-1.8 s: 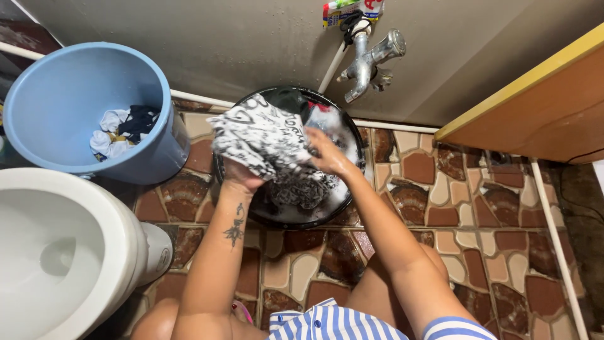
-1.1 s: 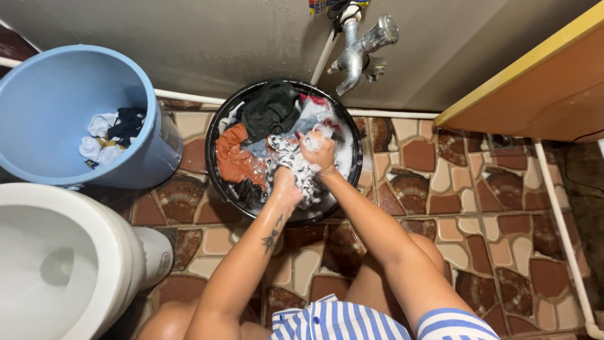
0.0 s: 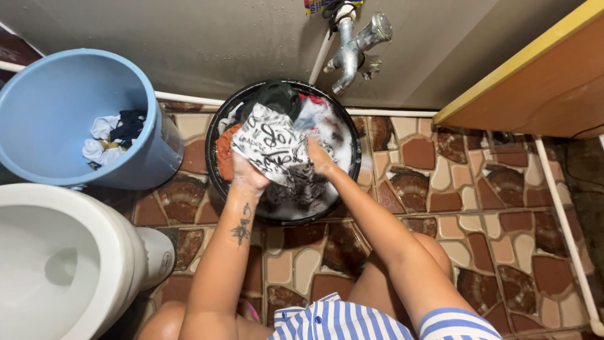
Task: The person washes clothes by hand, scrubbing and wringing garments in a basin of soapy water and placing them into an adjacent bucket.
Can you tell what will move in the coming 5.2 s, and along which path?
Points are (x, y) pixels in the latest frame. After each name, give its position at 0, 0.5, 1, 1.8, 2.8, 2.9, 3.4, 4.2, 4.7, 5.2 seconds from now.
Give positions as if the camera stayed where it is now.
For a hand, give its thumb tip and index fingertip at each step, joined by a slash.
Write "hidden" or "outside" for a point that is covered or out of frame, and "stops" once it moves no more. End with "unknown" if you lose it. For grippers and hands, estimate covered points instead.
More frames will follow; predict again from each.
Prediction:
white garment with black lettering print: (277, 156) (304, 163) (301, 169) (280, 163) (286, 167) (291, 165) (294, 166) (288, 163) (284, 129) (269, 129)
left hand: (243, 126)/(272, 119) (261, 166)/(269, 169) (281, 152)/(288, 154) (221, 131)/(250, 118) (279, 154)/(294, 154) (283, 155)/(297, 155) (271, 136)/(279, 146) (271, 143)/(282, 135) (216, 136)/(244, 102) (208, 124)/(250, 120)
right hand: (294, 152)/(294, 135) (264, 181)/(271, 179) (282, 149)/(290, 159) (315, 125)/(308, 127) (293, 148)/(298, 149) (293, 150)/(299, 150) (311, 139)/(315, 147) (305, 167)/(293, 149) (334, 74)/(336, 65) unknown

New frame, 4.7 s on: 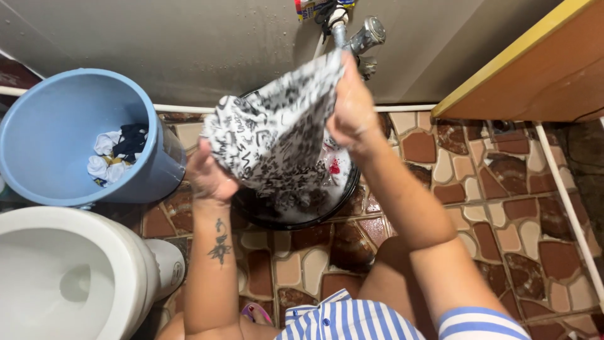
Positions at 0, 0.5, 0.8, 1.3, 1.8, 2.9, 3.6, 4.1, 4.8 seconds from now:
white garment with black lettering print: (276, 130) (262, 130) (271, 158) (271, 153) (273, 158) (288, 151) (272, 152) stops
cream bar of laundry soap: hidden hidden hidden hidden hidden hidden (296, 173) (303, 158) (349, 101)
left hand: (208, 143)/(233, 106) (200, 131)/(243, 123) (252, 156)/(254, 157) (230, 151)/(249, 143) (259, 172)/(262, 169) (318, 164)/(324, 166) (287, 169)/(289, 160) (293, 166)/(299, 160) (204, 163)/(192, 141)

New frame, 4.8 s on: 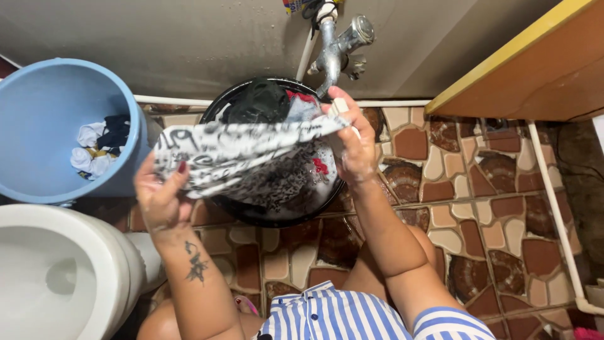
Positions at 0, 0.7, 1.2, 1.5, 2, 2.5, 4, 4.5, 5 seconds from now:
white garment with black lettering print: (260, 156) (252, 164) (267, 171) (248, 173) (258, 174) (257, 174) (261, 170) (264, 174) (252, 178)
cream bar of laundry soap: (338, 109) (325, 150) (329, 136) (284, 175) (310, 160) hidden (294, 136) stops
left hand: (186, 167)/(175, 143) (279, 180)/(275, 174) (213, 154)/(220, 152) (258, 166)/(273, 165) (295, 175)/(301, 165) (297, 176)/(300, 167) (261, 177)/(249, 166) (241, 145)/(242, 138) (290, 162)/(299, 162)
right hand: (336, 126)/(332, 108) (316, 156)/(315, 148) (319, 150)/(318, 140) (275, 179)/(277, 168) (293, 160)/(298, 152) (296, 159)/(299, 151) (302, 147)/(301, 140) (295, 176)/(292, 166) (287, 156)/(292, 160)

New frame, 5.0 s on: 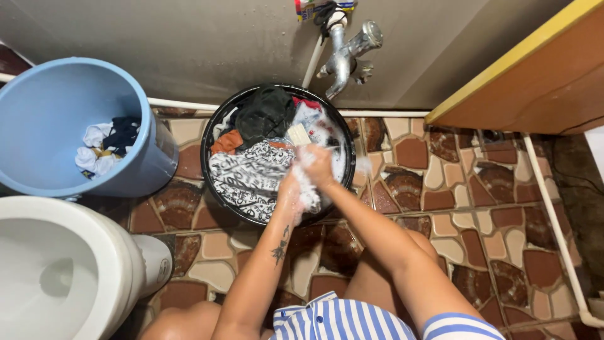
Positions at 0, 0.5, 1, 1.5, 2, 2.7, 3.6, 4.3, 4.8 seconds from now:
white garment with black lettering print: (257, 178) (255, 177) (269, 166) (262, 174) (255, 178) (261, 176) (257, 177) (275, 172) (270, 172)
left hand: (294, 163)/(303, 163) (287, 172)/(290, 161) (274, 146)/(294, 139) (281, 146)/(290, 148) (278, 159)/(296, 161) (304, 161)/(306, 156) (291, 165)/(301, 166) (263, 144)/(300, 142) (261, 164)/(275, 155)
right hand: (292, 155)/(297, 160) (306, 139)/(311, 144) (312, 157)/(303, 161) (312, 139)/(304, 141) (285, 159)/(289, 168) (320, 132)/(324, 136) (281, 174)/(284, 176) (323, 127)/(323, 133) (299, 162)/(296, 163)

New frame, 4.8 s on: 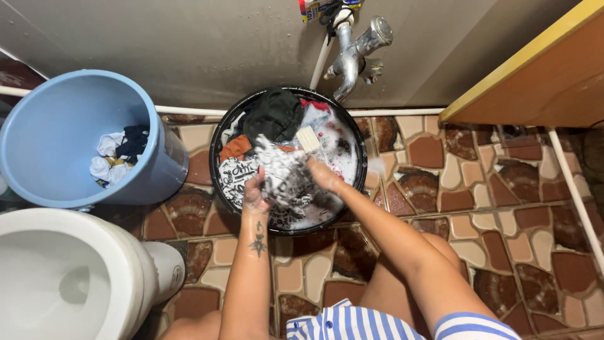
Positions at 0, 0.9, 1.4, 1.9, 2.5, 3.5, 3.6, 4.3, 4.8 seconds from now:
white garment with black lettering print: (274, 177) (261, 181) (277, 178) (262, 181) (267, 181) (267, 178) (258, 179) (268, 180) (265, 159)
left hand: (264, 169)/(278, 159) (289, 169)/(303, 171) (265, 151)/(275, 153) (291, 160)/(302, 159) (312, 168)/(317, 169) (279, 158)/(290, 162) (278, 162)/(295, 171) (252, 200)/(249, 191) (227, 167)/(223, 161)
right hand: (303, 165)/(300, 166) (286, 180)/(283, 182) (324, 133)/(326, 135) (297, 159)/(310, 156) (312, 148)/(315, 156) (310, 161)/(308, 140) (277, 204)/(279, 191) (306, 197)/(301, 180) (309, 161)/(324, 155)

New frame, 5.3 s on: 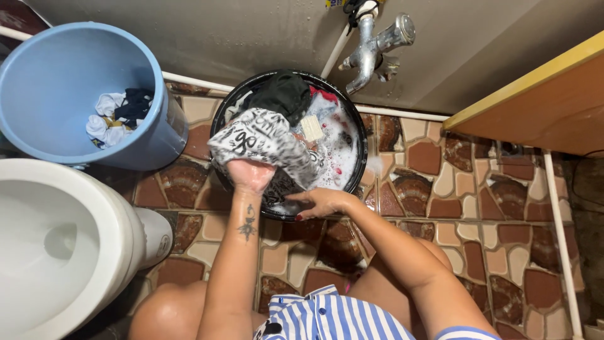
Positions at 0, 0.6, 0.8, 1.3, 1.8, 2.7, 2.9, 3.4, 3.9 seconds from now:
white garment with black lettering print: (264, 146) (278, 157) (276, 159) (273, 168) (274, 162) (242, 85) (265, 70) (288, 155) (301, 161)
left hand: (225, 137)/(261, 119) (246, 139)/(287, 131) (253, 137)/(293, 137) (311, 171)/(321, 170) (277, 141)/(297, 140) (179, 77)/(233, 64) (163, 72)/(222, 58) (230, 133)/(284, 123) (235, 128)/(282, 129)
right hand: (299, 219)/(287, 196) (340, 125)/(308, 134) (319, 168)/(311, 158) (314, 144)/(315, 151) (319, 132)/(318, 134) (342, 111)/(335, 106) (423, 72)/(432, 61) (302, 188)/(297, 182) (347, 123)/(335, 123)

